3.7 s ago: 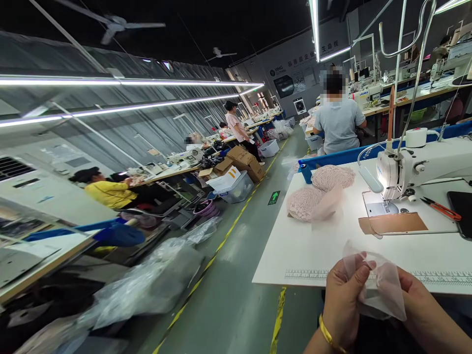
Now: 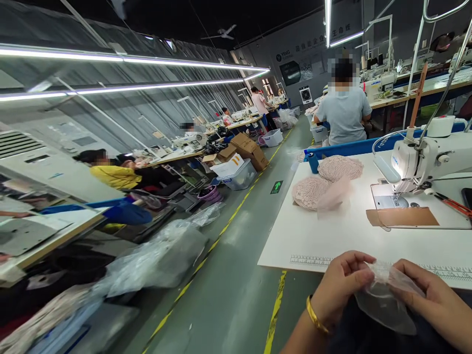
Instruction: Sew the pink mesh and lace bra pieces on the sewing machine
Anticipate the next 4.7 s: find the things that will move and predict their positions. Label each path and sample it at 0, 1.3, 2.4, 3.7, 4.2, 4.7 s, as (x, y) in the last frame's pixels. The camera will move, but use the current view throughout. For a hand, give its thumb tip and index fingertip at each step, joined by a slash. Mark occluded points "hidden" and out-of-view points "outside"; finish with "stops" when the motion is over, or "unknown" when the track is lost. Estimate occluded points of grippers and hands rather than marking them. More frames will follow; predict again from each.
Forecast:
sheer pale pink mesh piece: (387, 295) (406, 311) (389, 290) (395, 284) (402, 290) (394, 311)
left hand: (379, 275)/(375, 266) (374, 259)/(367, 271) (388, 272)/(371, 259) (387, 272)/(373, 260) (390, 286)/(380, 294) (400, 294)/(386, 299)
right hand: (389, 281)/(389, 293) (405, 316)/(393, 303) (404, 281)/(399, 289) (408, 283)/(398, 274) unknown

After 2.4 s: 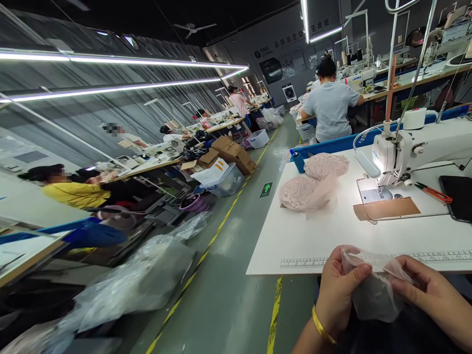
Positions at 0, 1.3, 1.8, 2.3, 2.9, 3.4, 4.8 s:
sheer pale pink mesh piece: (376, 285) (382, 278) (388, 283) (380, 306) (379, 301) (379, 304) (381, 298)
left hand: (373, 268)/(358, 256) (372, 268)/(360, 256) (377, 281)/(367, 291) (385, 288)/(372, 296) (384, 284)/(372, 291) (386, 286)/(378, 289) (370, 279)/(371, 287)
right hand: (389, 274)/(386, 282) (394, 276)/(385, 267) unknown

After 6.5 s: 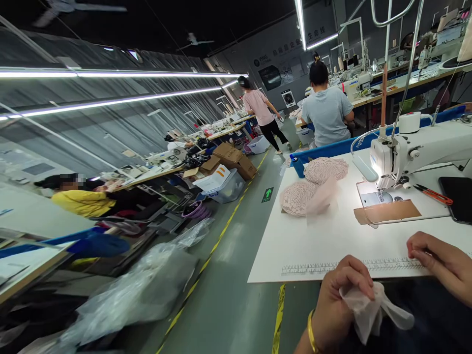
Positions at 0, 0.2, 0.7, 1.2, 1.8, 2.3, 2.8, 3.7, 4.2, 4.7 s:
sheer pale pink mesh piece: (373, 309) (377, 296) (378, 287) (387, 298) (382, 278) (381, 275) (381, 283) (385, 268) (357, 266) (383, 306)
left hand: (384, 296)/(372, 302) (377, 269)/(374, 270) (363, 252)/(361, 265) (366, 256)/(370, 265) (361, 253)/(364, 260) (380, 275)/(369, 266) (383, 279)/(370, 262) (383, 274)/(370, 264) (355, 251)/(348, 252) (389, 296)/(391, 298)
right hand: (413, 253)/(412, 261) (399, 311)/(385, 254) (393, 264)/(382, 279) (389, 269)/(397, 295) (390, 271)/(398, 291) (401, 258)/(398, 261) (387, 280)/(380, 274) (419, 250)/(414, 266) unknown

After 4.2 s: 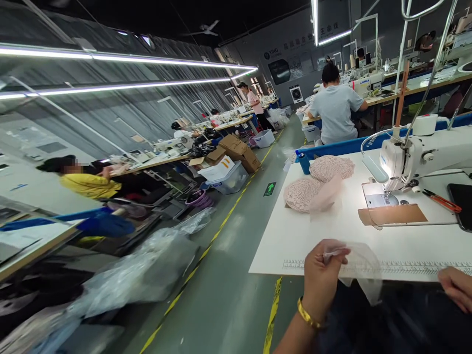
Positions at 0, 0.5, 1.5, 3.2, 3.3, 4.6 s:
sheer pale pink mesh piece: (361, 268) (386, 311) (389, 301) (380, 330) (395, 345) (384, 231)
left hand: (360, 253)/(353, 254) (395, 301)/(395, 303) (396, 292)/(385, 276) (403, 320)/(374, 306) (430, 349)/(392, 318) (390, 221)/(380, 221)

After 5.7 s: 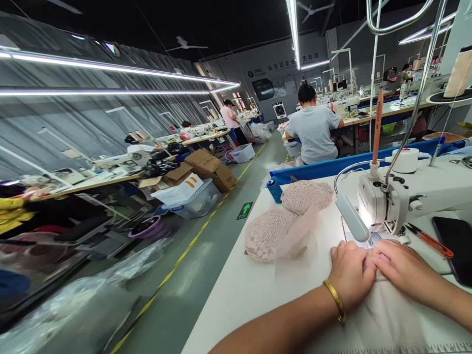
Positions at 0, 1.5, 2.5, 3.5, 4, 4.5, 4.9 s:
sheer pale pink mesh piece: (382, 300) (382, 273) (383, 249) (381, 270) (382, 269) (379, 260) (378, 261)
left hand: (372, 268)/(366, 271) (372, 263)/(375, 255) (365, 259)/(369, 258) (383, 284)/(379, 286) (381, 284)/(378, 287) (372, 265)/(375, 266) (373, 267)/(373, 273)
right hand: (376, 255)/(388, 269) (391, 246)/(375, 245) (391, 243)/(387, 255) (391, 287)/(394, 295) (389, 285)/(398, 289) (386, 266)/(390, 265) (384, 270)/(382, 270)

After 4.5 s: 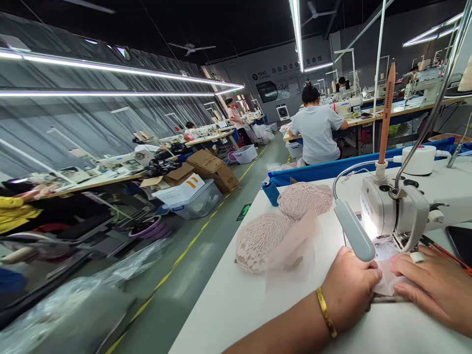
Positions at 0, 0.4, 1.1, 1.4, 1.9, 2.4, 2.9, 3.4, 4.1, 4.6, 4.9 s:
sheer pale pink mesh piece: (386, 275) (385, 277) (383, 275) (384, 274) (382, 271) (380, 265) (380, 262) (377, 260) (383, 283) (386, 280) (386, 277)
left hand: (378, 282)/(381, 283) (379, 284)/(380, 291) (375, 285)/(374, 290) (376, 289)/(377, 293) (371, 279)/(371, 287) (370, 266)/(369, 273) (368, 264)/(367, 269) (372, 267)/(366, 253) (376, 289)/(373, 289) (379, 286)/(378, 287) (376, 278)/(375, 277)
right hand: (395, 284)/(399, 282) (393, 290)/(390, 289) unknown

